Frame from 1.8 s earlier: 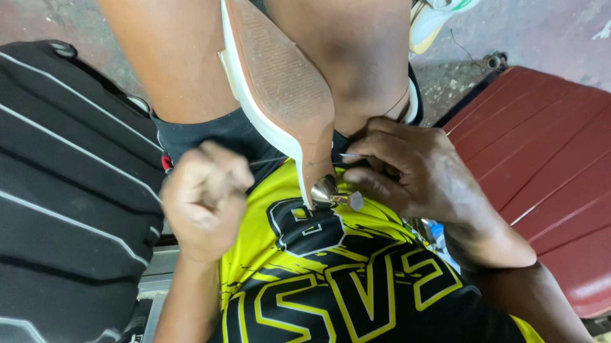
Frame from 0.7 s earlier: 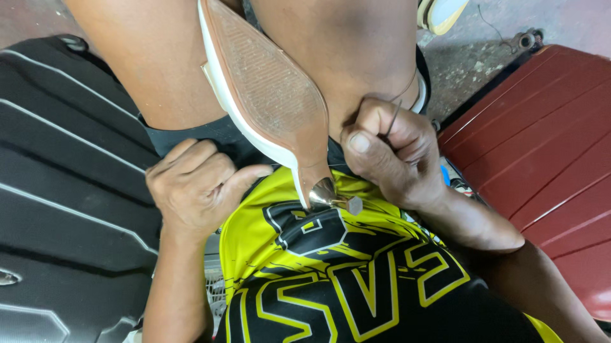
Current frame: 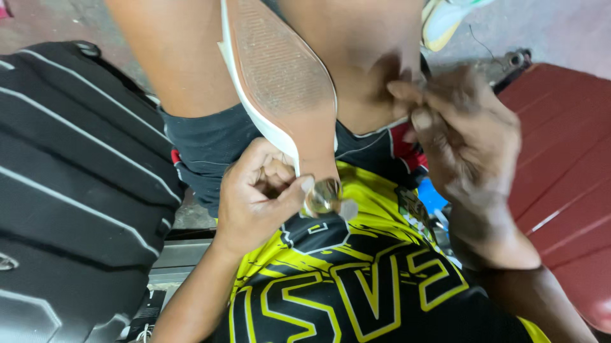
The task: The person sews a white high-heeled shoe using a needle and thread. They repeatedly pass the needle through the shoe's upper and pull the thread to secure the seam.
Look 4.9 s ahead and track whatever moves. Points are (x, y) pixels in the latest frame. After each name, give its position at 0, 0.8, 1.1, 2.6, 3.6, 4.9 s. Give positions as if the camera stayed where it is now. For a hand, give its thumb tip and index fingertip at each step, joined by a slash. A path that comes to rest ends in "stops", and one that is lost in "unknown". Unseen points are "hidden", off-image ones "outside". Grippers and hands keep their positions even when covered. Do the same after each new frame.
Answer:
white high-heeled shoe: (289, 103) (277, 110) (277, 110) (273, 99) (276, 100) (279, 106)
sewing awl needle: (420, 103) (311, 164) (309, 163) (314, 150) (315, 155) (311, 151)
thin dark thread: (368, 141) (392, 101) stops
left hand: (309, 179)/(298, 159) (297, 194)/(287, 163) (298, 193)/(286, 165) (297, 204)/(293, 146) (298, 205)/(277, 155) (295, 202)/(275, 153)
right hand: (422, 104)/(400, 92) (343, 170)/(320, 157) (342, 172)/(321, 154) (342, 153)/(312, 140) (331, 160)/(318, 159) (322, 155)/(314, 151)

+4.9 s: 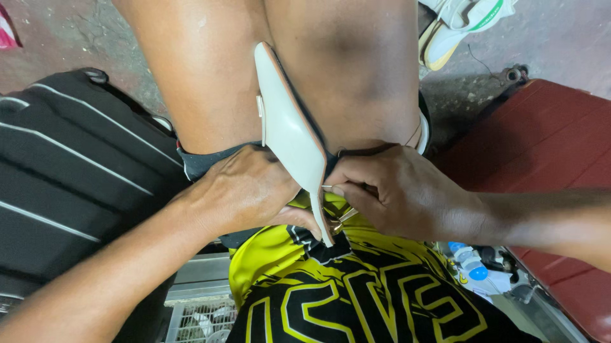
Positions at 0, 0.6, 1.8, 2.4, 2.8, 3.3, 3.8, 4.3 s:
white high-heeled shoe: (297, 143) (298, 141) (302, 132) (306, 128) (310, 130) (317, 128) (317, 127) (313, 132)
thin dark thread: (413, 133) (413, 133) (279, 197) (306, 178) (309, 179) (315, 180) (335, 177) (355, 175)
left hand: (315, 235)/(292, 184) (317, 235)/(293, 184) (248, 196)/(247, 196) (296, 178)/(304, 172) (302, 186)/(298, 167) (309, 186)/(308, 172) (341, 208)/(316, 168) (342, 202)/(298, 162)
right hand: (341, 191)/(333, 186) (334, 194)/(329, 181) (345, 184)/(330, 173) (350, 184)/(332, 170) (347, 193)/(341, 179) (340, 189)/(362, 188) (344, 185)/(393, 179) (388, 173)/(421, 176)

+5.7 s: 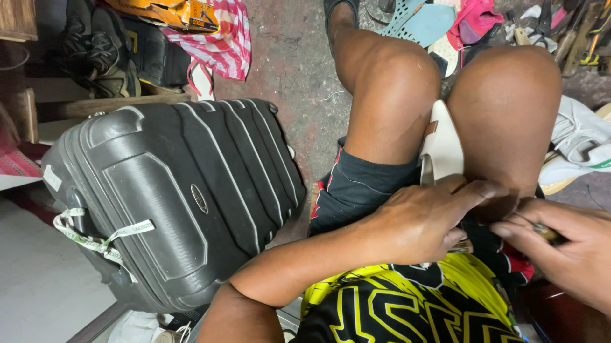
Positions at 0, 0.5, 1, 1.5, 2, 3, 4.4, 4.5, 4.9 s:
white high-heeled shoe: (445, 160) (450, 159) (464, 164) (478, 168) (445, 181) (432, 174) stops
sewing awl needle: (531, 227) (510, 229) (488, 232) (464, 235) (475, 241) (466, 252) (534, 247) (550, 228) (502, 221)
thin dark thread: (504, 205) (518, 197) (520, 203) (521, 211) (445, 228) (440, 221) (457, 230) (470, 233) (428, 227)
left hand: (462, 238)/(496, 186) (466, 246)/(496, 172) (476, 246)/(507, 181) (455, 233)/(488, 193) (408, 214)/(383, 221) (384, 207)/(374, 198) (375, 211)/(375, 204) (381, 214)/(380, 202) (384, 220)/(358, 208)
right hand: (500, 227)/(506, 229) (544, 199)/(551, 192) outside (480, 238)/(479, 208) (432, 250)/(450, 213) (443, 266)/(463, 207) (496, 241)/(504, 258) (528, 234)/(527, 255) (494, 230)/(493, 251)

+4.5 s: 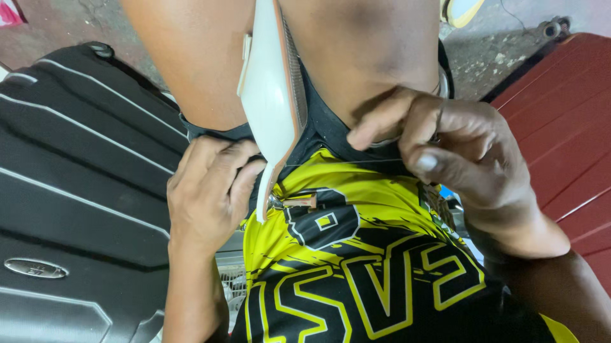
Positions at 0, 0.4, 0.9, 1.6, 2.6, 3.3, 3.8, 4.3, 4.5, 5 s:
white high-heeled shoe: (272, 101) (272, 101) (272, 101) (277, 105) (270, 119) (288, 111) (290, 122) (291, 123) (287, 129) (300, 117)
sewing awl needle: (437, 129) (383, 136) (387, 133) (427, 118) (297, 158) (328, 148) (344, 144) (341, 146) (345, 155) (349, 145)
thin dark thread: (353, 161) (307, 169) (305, 169) (347, 152) (444, 130) hidden hidden hidden hidden hidden
left hand: (256, 165)/(246, 154) (267, 167)/(228, 168) (256, 169)/(213, 180) (273, 172)/(264, 137) (280, 180)/(267, 129) (310, 176)/(289, 139) (325, 178)/(313, 132) (336, 184)/(319, 137) (335, 195)/(312, 146) (337, 189)/(297, 155)
right hand: (412, 150)/(417, 171) (373, 158)/(381, 176) (352, 150)/(375, 169) (432, 98)/(404, 86) (333, 161)/(298, 150) (356, 152)/(334, 138) (365, 151)/(345, 138) (370, 154)/(348, 139) (376, 160)/(344, 148) (389, 166)/(358, 138)

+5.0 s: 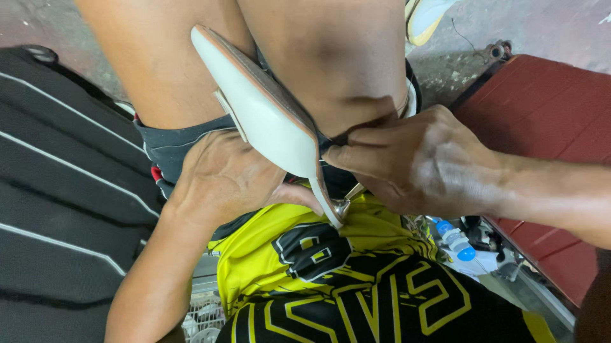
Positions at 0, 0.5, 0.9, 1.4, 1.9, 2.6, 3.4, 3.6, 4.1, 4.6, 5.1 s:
white high-heeled shoe: (272, 126) (268, 123) (268, 121) (265, 118) (263, 116) (257, 120) (253, 121) (254, 119) (257, 119) (273, 118) (283, 112)
sewing awl needle: (324, 158) (318, 157) (317, 159) (315, 159) (312, 160) (310, 162) (307, 162) (304, 161) (304, 161) (327, 154) (336, 148)
left hand: (312, 205)/(269, 170) (311, 207)/(270, 168) (312, 205)/(266, 168) (309, 203)/(264, 169) (308, 203)/(263, 167) (303, 199)/(261, 166) (299, 198)/(258, 165) (300, 198)/(259, 163) (300, 199)/(258, 166) (304, 208)/(279, 165) (272, 177)/(246, 152)
right hand: (366, 180)/(333, 151) (358, 174)/(326, 155) (353, 173)/(324, 156) (353, 172)/(321, 154) (346, 164)/(320, 156) (332, 168)/(311, 152) (319, 168)/(317, 164) (328, 170)/(313, 156) (320, 168)/(326, 161) (340, 156)/(332, 154) (347, 156)/(332, 142)

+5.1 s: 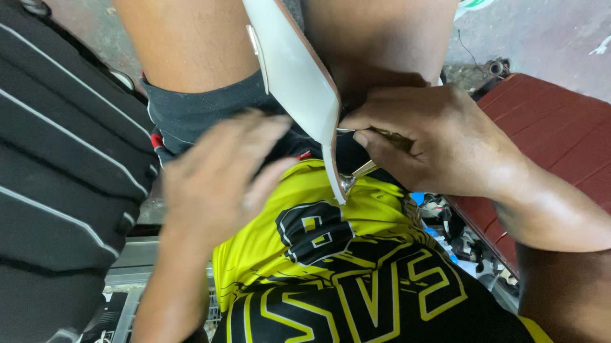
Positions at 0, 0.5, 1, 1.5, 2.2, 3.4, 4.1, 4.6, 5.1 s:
white high-heeled shoe: (302, 86) (298, 84) (294, 86) (302, 79) (314, 76) (301, 92) (288, 101) (292, 93) (286, 86)
sewing awl needle: (349, 131) (341, 131) (340, 133) (337, 131) hidden hidden (398, 180) (417, 108) hidden
thin dark thread: (298, 136) (286, 144) (302, 144) (309, 144) (351, 126) (344, 161) (352, 185) (355, 156) (336, 138)
left hand: (279, 155)/(257, 125) (251, 136)/(268, 140) (299, 137)/(299, 121) (301, 139)/(302, 131) (343, 170)/(305, 114) (320, 184)/(325, 170) (316, 182)/(332, 147) (336, 186)/(328, 120) (333, 184)/(329, 112)
right hand: (359, 140)/(347, 124) (358, 138)/(348, 128) (358, 139)/(339, 125) (357, 148)/(351, 130) (358, 137)/(408, 131) (352, 154)/(358, 123) (359, 199)/(368, 192) (412, 89)/(416, 85) (537, 64)/(555, 35)

